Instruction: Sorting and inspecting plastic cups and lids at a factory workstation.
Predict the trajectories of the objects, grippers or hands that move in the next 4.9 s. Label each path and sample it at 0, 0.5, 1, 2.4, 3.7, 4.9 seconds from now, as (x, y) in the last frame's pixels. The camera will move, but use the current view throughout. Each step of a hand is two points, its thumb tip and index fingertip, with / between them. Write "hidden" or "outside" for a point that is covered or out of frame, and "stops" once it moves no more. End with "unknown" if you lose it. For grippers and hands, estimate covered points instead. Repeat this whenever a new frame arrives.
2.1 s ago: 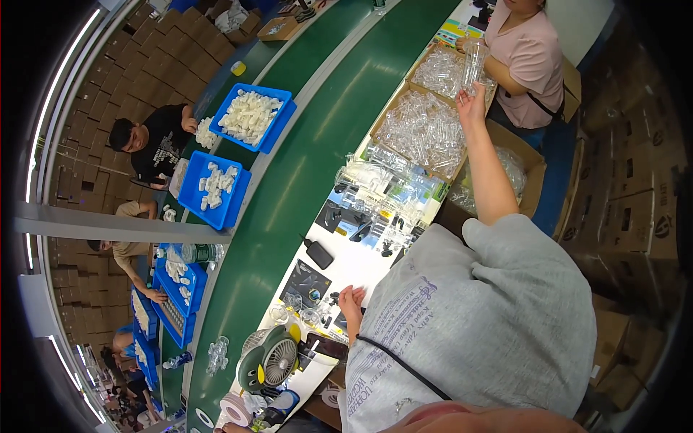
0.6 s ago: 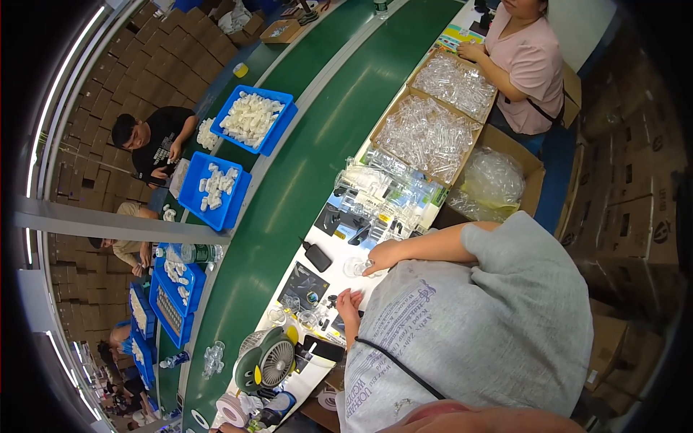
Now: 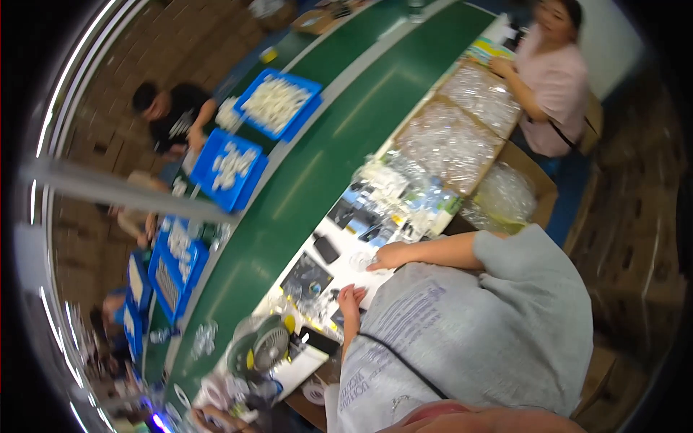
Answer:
clear plastic flanged cup: (363, 261) (312, 272) (306, 297) (326, 281) (366, 274) (366, 273)
left hand: (351, 287)/(353, 284) (292, 300)/(288, 272) (300, 330)/(272, 296) (341, 280)/(312, 274) (379, 275)/(358, 265) unknown
right hand: (369, 271)/(388, 266) (344, 285)/(326, 264) (345, 302)/(318, 275) (351, 290)/(331, 273) (375, 277)/(364, 271) (373, 277)/(363, 270)

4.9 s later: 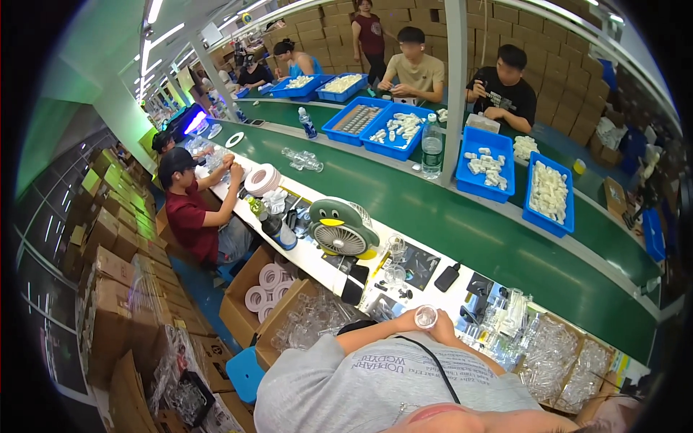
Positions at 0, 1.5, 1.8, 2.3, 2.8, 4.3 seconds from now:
clear plastic flanged cup: (427, 318) (441, 319) (434, 318) (439, 334) (455, 336) (431, 322)
right hand: (424, 325)/(429, 315) (428, 334)/(438, 321) (429, 339)/(440, 325) (438, 345)/(452, 329) (474, 350)/(480, 346) (439, 328)/(446, 325)

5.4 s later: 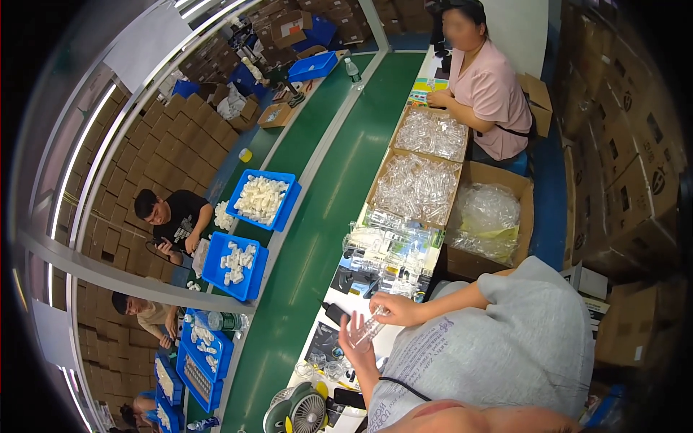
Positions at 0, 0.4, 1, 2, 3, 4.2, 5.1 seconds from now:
clear plastic flanged cup: (368, 327) (367, 331) (367, 337) (358, 353) (358, 345) (361, 338) (367, 342)
left hand: (337, 333)/(344, 317) (335, 339)/(339, 317) (336, 336)/(349, 323) (349, 358)/(335, 359) (347, 350)/(333, 349) outside outside
right hand: (376, 320)/(375, 312) (370, 316)/(370, 312) (372, 312)/(375, 313) (353, 333)/(358, 339) (354, 326)/(361, 334) (359, 322)/(365, 327) (364, 324)/(373, 330)

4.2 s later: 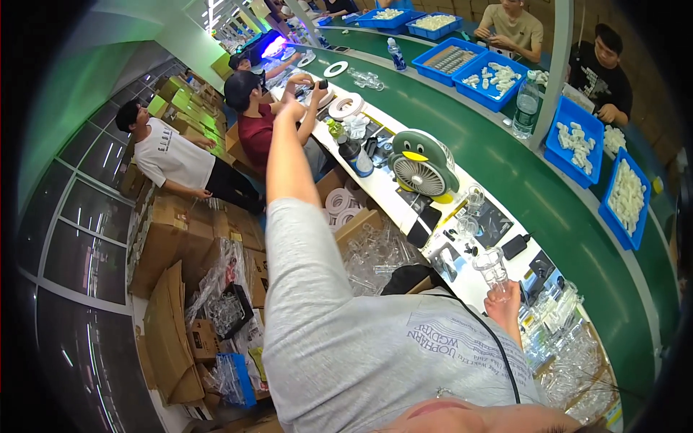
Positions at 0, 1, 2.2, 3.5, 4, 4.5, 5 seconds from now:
left hand: (313, 102)/(302, 99) (415, 161)/(401, 142) (493, 271)/(502, 259) unknown

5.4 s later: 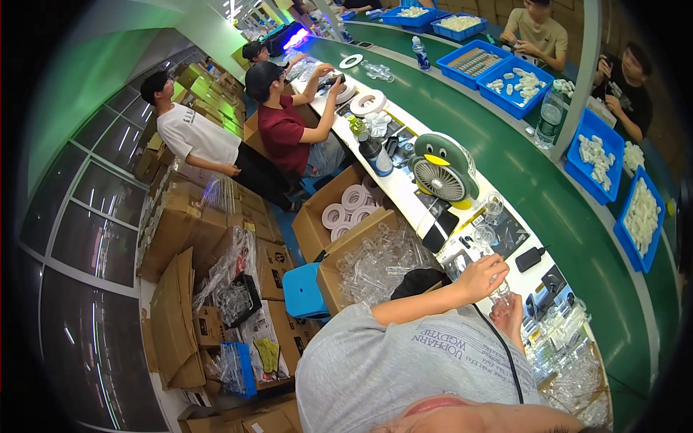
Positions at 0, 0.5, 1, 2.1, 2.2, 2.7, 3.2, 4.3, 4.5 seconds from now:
clear plastic flanged cup: (499, 287) (500, 287) (500, 286) (489, 267) (494, 267) (503, 334) (496, 368) (489, 390) (482, 384)
left hand: (504, 275)/(504, 272) (503, 271)/(504, 269) (502, 277)/(507, 258) (499, 280)/(507, 258) (503, 280)/(511, 261) (501, 349)/(514, 345) (490, 381)/(504, 377) (474, 382)/(480, 384) (462, 377)/(471, 380)
right hand: (515, 292)/(502, 299) (515, 292)/(504, 297) (518, 290)/(509, 297) (507, 300)/(507, 286) (506, 304)/(508, 290) (473, 335)/(486, 331) (471, 357)/(478, 360) (479, 380)/(488, 385) (475, 378)/(481, 381)

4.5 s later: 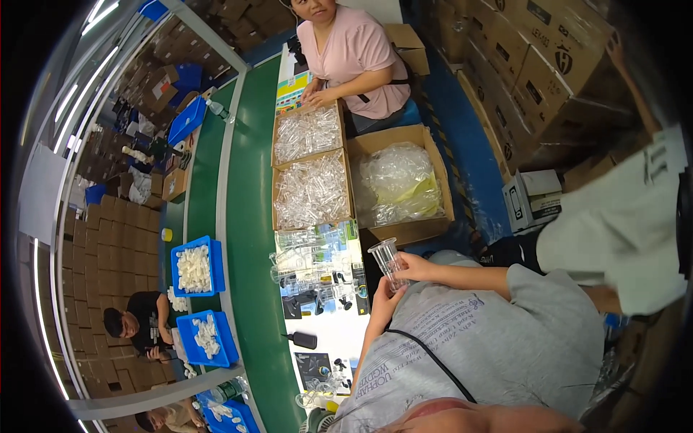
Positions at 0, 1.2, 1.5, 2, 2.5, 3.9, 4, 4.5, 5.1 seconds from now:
clear plastic flanged cup: (390, 265) (381, 280) (379, 278) (379, 272) (381, 279) (337, 330) (343, 343) (340, 365) (337, 346)
left hand: (404, 287)/(398, 277) (377, 289)/(373, 285) (375, 292)/(367, 287) (381, 293)/(375, 286) (381, 293)/(375, 281) (331, 343)/(330, 335) (336, 354)/(338, 346) (334, 355)/(343, 351) (335, 343)/(341, 328)
right hand: (394, 275)/(391, 265) (383, 291)/(382, 288) (380, 285)/(380, 287) (381, 277)/(378, 280) (378, 289)/(379, 290) (380, 279)/(375, 284) (379, 279)/(375, 284) (377, 279)/(371, 283) (360, 358)/(315, 323)

